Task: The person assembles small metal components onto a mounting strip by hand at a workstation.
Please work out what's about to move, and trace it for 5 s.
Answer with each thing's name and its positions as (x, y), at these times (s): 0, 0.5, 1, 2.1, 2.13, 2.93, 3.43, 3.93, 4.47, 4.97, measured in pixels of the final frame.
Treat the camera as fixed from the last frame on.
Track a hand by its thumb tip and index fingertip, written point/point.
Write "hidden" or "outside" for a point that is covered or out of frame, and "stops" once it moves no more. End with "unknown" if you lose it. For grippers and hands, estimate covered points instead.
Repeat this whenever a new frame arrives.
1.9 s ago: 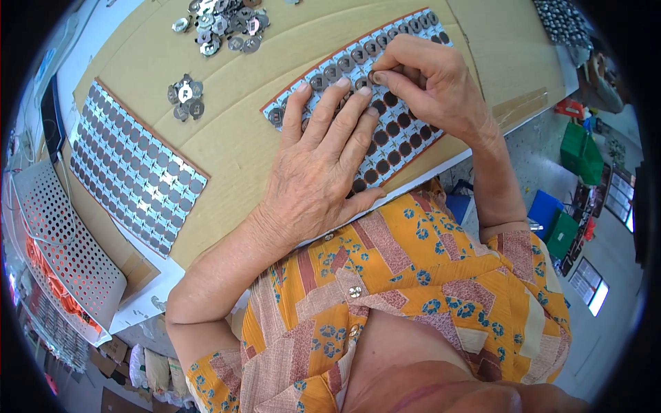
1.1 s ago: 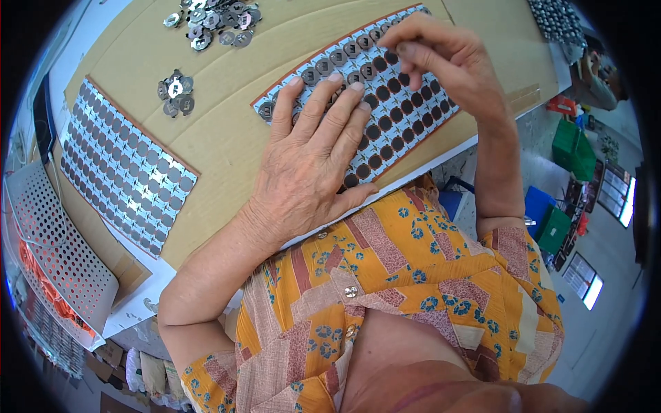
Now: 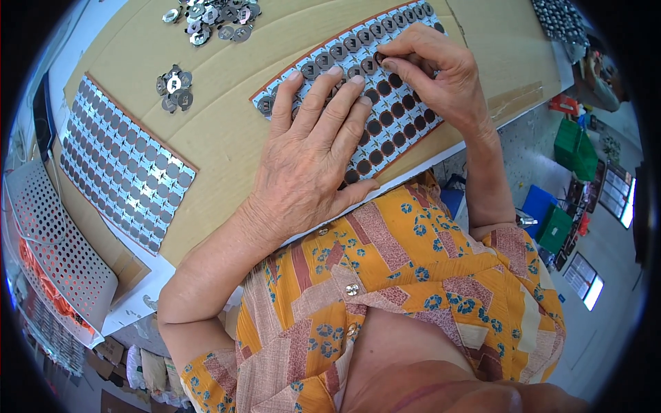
small tabbed metal disc: hidden hidden outside (398, 55) (396, 56) (396, 53) (396, 52) (411, 42) stops
right hand: (392, 63)/(384, 52) outside (373, 8)/(364, 3) (406, 53)/(392, 36) (408, 52)/(393, 33) (407, 54)/(396, 38) (404, 57)/(397, 47) (388, 9)/outside outside (423, 19)/(411, 12)

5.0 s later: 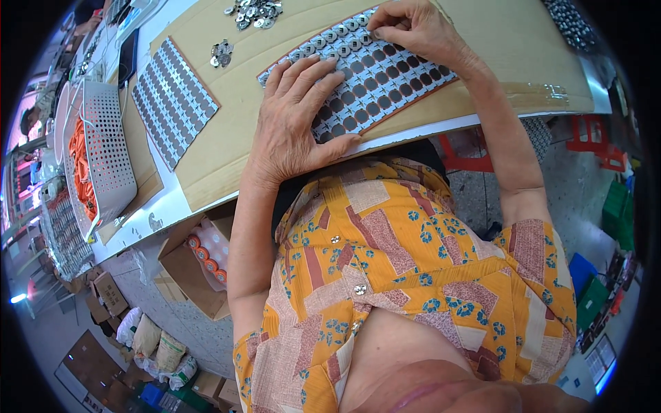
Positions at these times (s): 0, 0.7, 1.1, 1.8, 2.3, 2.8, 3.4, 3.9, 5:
small tabbed metal disc: (375, 33) (372, 39) (343, 46) stops
small tabbed metal disc: hidden hidden hidden hidden hidden hidden hidden outside (365, 37)
left hand: (357, 136)/(342, 78) (358, 135)/(337, 81) (351, 147)/(329, 92) (347, 142)/(324, 90) (370, 136)/(351, 76) stops
right hand: (382, 31)/(376, 29) (384, 47)/(380, 39) outside outside (372, 42)/(365, 40) (369, 45)/(362, 41) (370, 44)/(363, 39) outside (380, 41)/(371, 35)

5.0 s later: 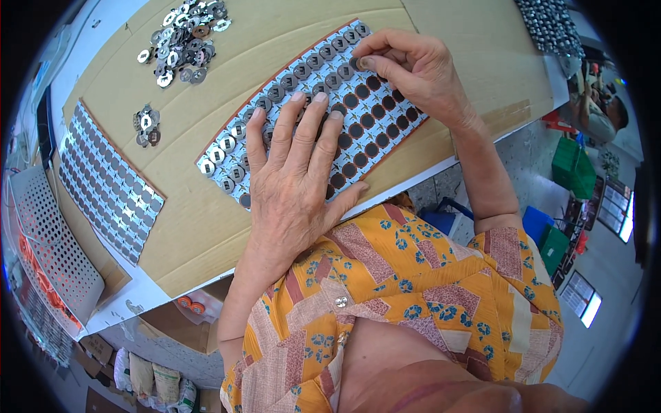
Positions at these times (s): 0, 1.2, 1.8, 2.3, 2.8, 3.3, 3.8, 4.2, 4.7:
right hand: (368, 61)/(356, 53) outside (374, 52)/(364, 45) (376, 54)/(366, 44) (378, 61)/(376, 54) outside outside outside outside

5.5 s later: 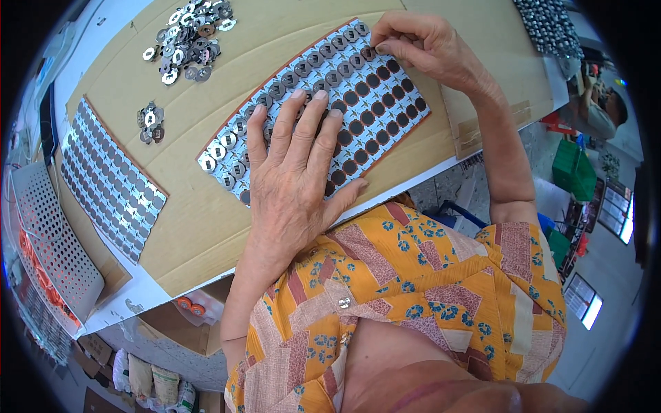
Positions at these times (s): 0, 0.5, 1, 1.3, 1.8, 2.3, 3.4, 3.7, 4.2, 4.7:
light-blue mounting strip with dark round pads: (315, 118) (315, 118) (315, 118) (313, 115) (307, 129) stops
small tabbed metal disc: hidden hidden hidden hidden (276, 174) (265, 175) (263, 167) (271, 162) stops
left hand: (359, 180)/(335, 117) (357, 181)/(337, 114) (363, 176)/(338, 113) (357, 169)/(334, 107) (292, 213)/(234, 158) (281, 167)/(231, 159) (296, 207)/(239, 152) (306, 206)/(247, 149) (309, 202)/(252, 148) (309, 198)/(251, 145)
right hand: (384, 46)/(377, 42) (389, 51)/(380, 41) outside outside (281, 171)/(270, 162) (274, 166)/(261, 164) (280, 170)/(269, 165) (239, 127)/(231, 122) (232, 84)/(219, 87) (233, 94)/(226, 88)

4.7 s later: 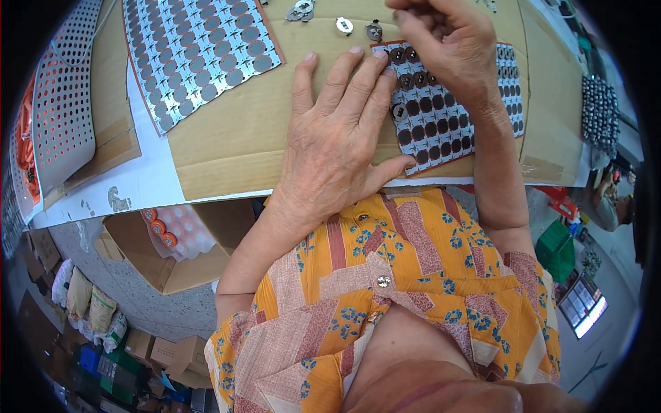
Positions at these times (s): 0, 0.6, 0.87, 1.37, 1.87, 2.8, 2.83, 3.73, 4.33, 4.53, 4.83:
small tabbed metal disc: (374, 31) (377, 40) (369, 66) (350, 112) (420, 94) (449, 96) (449, 97) (411, 99) stops
small tabbed metal disc: hidden (365, 47) (352, 51) (329, 59) (329, 59) (329, 59) (329, 59) (329, 59) (329, 59) (329, 59) (326, 71)
left hand: (408, 161)/(390, 78) (357, 91)/(335, 50) (347, 99)/(343, 87) (334, 122)/(332, 102) (390, 154)/(397, 140) (400, 170)/(407, 133) (400, 170)/(407, 133) (400, 167)/(406, 131) (398, 170)/(401, 134) (400, 171)/(400, 141) (398, 174)/(397, 147)
right hand: (402, 23)/(397, 13) (393, 45)/(396, 37) (387, 66)/(388, 60) (380, 113)/(373, 93) (435, 97)/(432, 86) (463, 91)/(442, 79) (463, 91)/(442, 79) (424, 102)/(425, 91) (415, 105)/(414, 98) (401, 75)/(394, 67) (340, 73)/(348, 61)

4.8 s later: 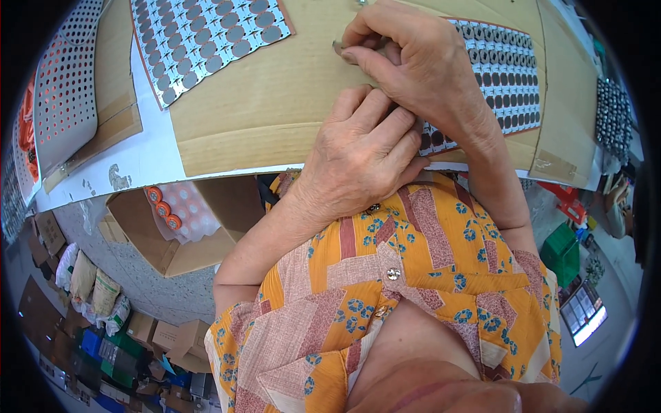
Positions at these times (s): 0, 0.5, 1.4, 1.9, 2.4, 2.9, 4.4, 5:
small tabbed metal disc: (340, 49) (456, 78) (444, 81) stops
small tabbed metal disc: (356, 0) (356, 0) (356, 0) (356, 0) (394, 1) (463, 76) (451, 81) (450, 84)
left hand: (414, 161)/(414, 132) (414, 158)/(422, 121) (419, 156)/(426, 116) (416, 159)/(421, 119) stops
right hand: (354, 50)/(363, 37) (460, 78)/(454, 65) (448, 89)/(452, 78) (436, 50)/(436, 38) (409, 3)/(416, 2) (470, 74)/(462, 59) (468, 83)/(462, 72) (458, 78)/(456, 70)

